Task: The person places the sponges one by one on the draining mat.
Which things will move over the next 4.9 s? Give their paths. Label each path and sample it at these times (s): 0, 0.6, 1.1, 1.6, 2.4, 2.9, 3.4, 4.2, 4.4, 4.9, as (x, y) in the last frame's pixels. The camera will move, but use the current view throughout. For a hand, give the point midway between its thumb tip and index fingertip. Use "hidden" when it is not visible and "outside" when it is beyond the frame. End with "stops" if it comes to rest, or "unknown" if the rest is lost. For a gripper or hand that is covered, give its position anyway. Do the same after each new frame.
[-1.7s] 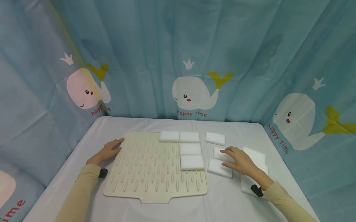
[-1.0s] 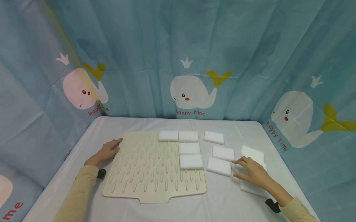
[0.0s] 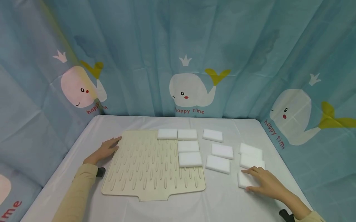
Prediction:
white rectangular sponge: (249, 181) (238, 178) (225, 176) (210, 174) (193, 175) stops
right hand: (241, 182) (231, 178) (217, 177) (202, 175) (183, 176) (182, 176) (193, 171) (214, 166) stops

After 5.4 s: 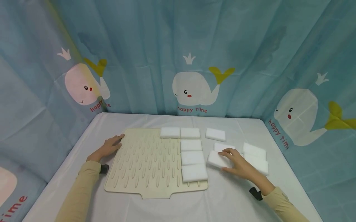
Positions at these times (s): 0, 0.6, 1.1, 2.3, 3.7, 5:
white rectangular sponge: (219, 160) (211, 153) (201, 149) (179, 145) (168, 143) (169, 144)
right hand: (218, 162) (208, 155) (198, 151) (175, 146) (163, 144) (181, 140)

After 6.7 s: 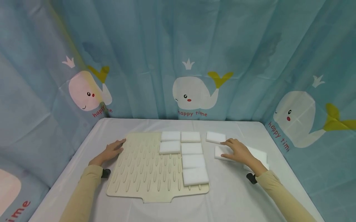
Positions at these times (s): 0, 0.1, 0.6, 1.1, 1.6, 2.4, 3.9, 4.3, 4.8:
white rectangular sponge: (258, 166) (258, 166) (258, 166) (258, 166) (258, 166) (255, 166) (255, 166) (254, 166) (251, 163)
right hand: (219, 151) (221, 152) (234, 157) (244, 163) (247, 165) (248, 165) (248, 166) (248, 167) (245, 162)

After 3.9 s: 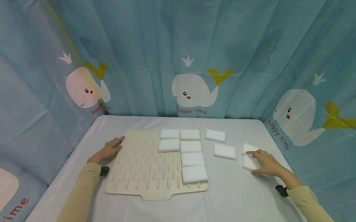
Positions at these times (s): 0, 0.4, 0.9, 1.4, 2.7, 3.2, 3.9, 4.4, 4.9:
white rectangular sponge: (254, 164) (253, 164) (250, 161) (244, 156) (223, 146) (213, 143) (199, 144) (186, 146) (175, 151)
right hand: (247, 164) (247, 165) (244, 160) (239, 156) (216, 147) (205, 144) (192, 144) (181, 146) (170, 152)

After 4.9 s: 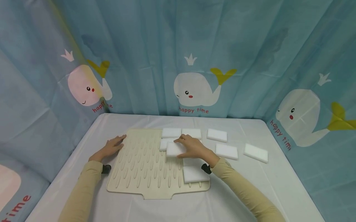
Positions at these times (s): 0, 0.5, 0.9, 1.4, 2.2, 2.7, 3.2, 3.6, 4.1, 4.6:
white rectangular sponge: (177, 150) (169, 154) (168, 157) stops
right hand: (172, 151) (164, 155) (162, 158) (163, 158) (177, 151) (190, 148) (203, 147) (213, 146) (226, 147) (238, 148)

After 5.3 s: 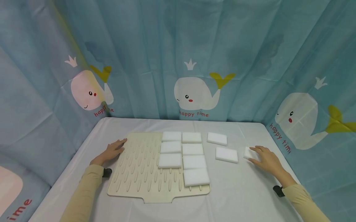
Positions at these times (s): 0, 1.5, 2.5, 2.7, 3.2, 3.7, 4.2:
white rectangular sponge: (255, 155) (247, 151) (218, 143) (210, 144) (193, 148) (178, 157) (171, 166)
right hand: (249, 155) (246, 152) (215, 146) (207, 146) (188, 150) (174, 157) (166, 168)

